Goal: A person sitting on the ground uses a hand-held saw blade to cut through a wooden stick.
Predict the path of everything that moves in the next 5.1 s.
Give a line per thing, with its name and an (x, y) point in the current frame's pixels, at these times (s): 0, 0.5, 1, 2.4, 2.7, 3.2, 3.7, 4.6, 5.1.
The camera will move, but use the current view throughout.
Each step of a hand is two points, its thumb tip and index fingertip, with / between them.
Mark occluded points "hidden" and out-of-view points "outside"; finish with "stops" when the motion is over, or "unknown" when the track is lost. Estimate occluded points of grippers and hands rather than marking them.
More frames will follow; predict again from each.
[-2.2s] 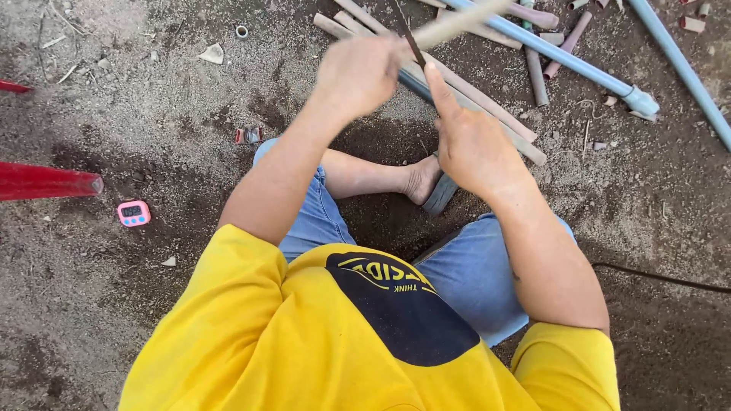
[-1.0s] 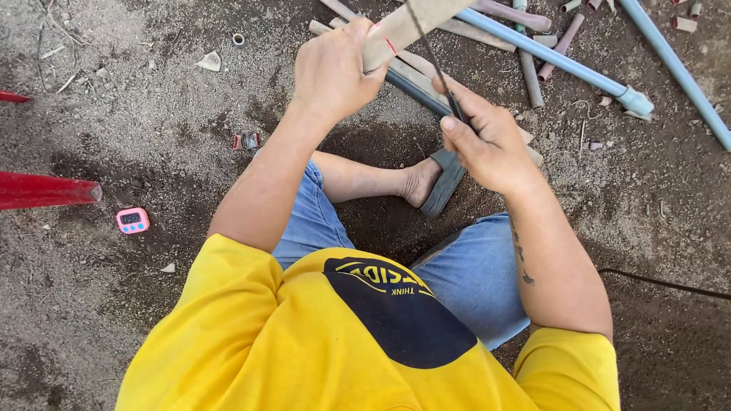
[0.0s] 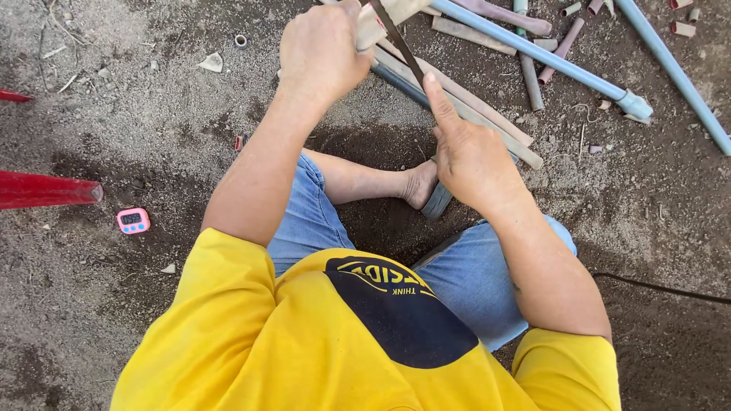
flat beige stick with red mark: (386, 14) (428, 39) (397, 21) (396, 38) (426, 40) (410, 18) (439, 49) (370, 14) outside
dark saw blade: (399, 41) (400, 37) (395, 45) (416, 53) (404, 36) (385, 3) (387, 1) (430, 18) (384, 20)
left hand: (353, 50)/(350, 25) (376, 61)/(368, 43) (367, 56)/(360, 39) (391, 56)/(393, 41) (395, 69)/(388, 54) (384, 66)/(385, 49) (411, 84)/(397, 72) (360, 19)/(390, 30) (354, 18)/(346, 16)
right hand: (442, 135)/(433, 74) (441, 129)/(433, 69) (445, 137)/(430, 70) (452, 131)/(442, 73) (446, 133)/(437, 73) (450, 126)/(436, 68) (452, 125)/(436, 71) (470, 125)/(465, 59) (453, 134)/(440, 78)

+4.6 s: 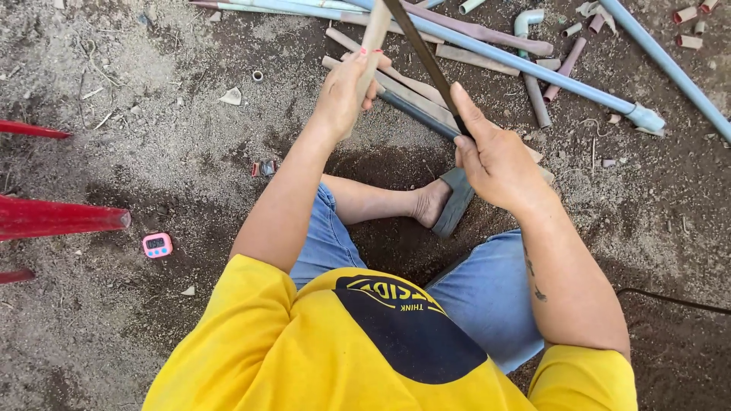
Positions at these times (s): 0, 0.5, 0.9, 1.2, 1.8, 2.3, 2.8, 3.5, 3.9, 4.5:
flat beige stick with red mark: (370, 51) (356, 35) (366, 39) (366, 34) (383, 42) (404, 50) (397, 43) (405, 72) (391, 74) (391, 70)
dark saw blade: (423, 53) (381, 56) (376, 59) (378, 56) (390, 60) (385, 58) (379, 51) (398, 78) (403, 84) (391, 77)
left hand: (361, 56)/(389, 64) (354, 56)/(348, 54) (359, 57)/(352, 67) (361, 56)/(354, 69) (381, 74)/(379, 76) (385, 81)/(386, 90) (384, 76)/(386, 85) (397, 91)/(382, 111) (388, 86)/(392, 104) (374, 83)/(387, 100)
right hand: (467, 147)/(457, 87) (451, 155)/(434, 105) (460, 157)/(433, 107) (458, 154)/(435, 105) (461, 152)/(440, 102) (458, 158)/(435, 104) (456, 157)/(431, 99) (456, 163)/(438, 108) (456, 161)/(439, 113) (461, 163)/(440, 115)

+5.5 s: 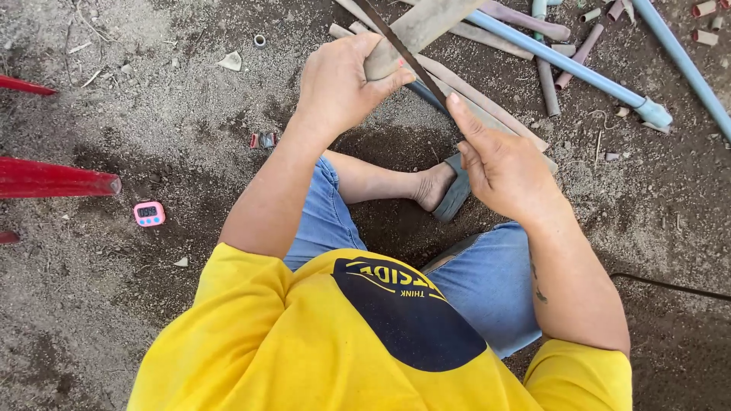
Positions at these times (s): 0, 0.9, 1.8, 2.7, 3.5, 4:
flat beige stick with red mark: (407, 37) (396, 35) (390, 20) (455, 61) (448, 86) (412, 38)
left hand: (408, 76)/(379, 55) (391, 81)/(391, 71) (363, 44)/(367, 41) (411, 77)/(411, 74) (417, 117)/(407, 88) (397, 80)/(388, 59)
right hand: (470, 148)/(453, 97) (471, 151)/(451, 98) (462, 152)/(447, 99) (463, 148)/(446, 84) (456, 150)/(438, 88) (453, 152)/(435, 94)

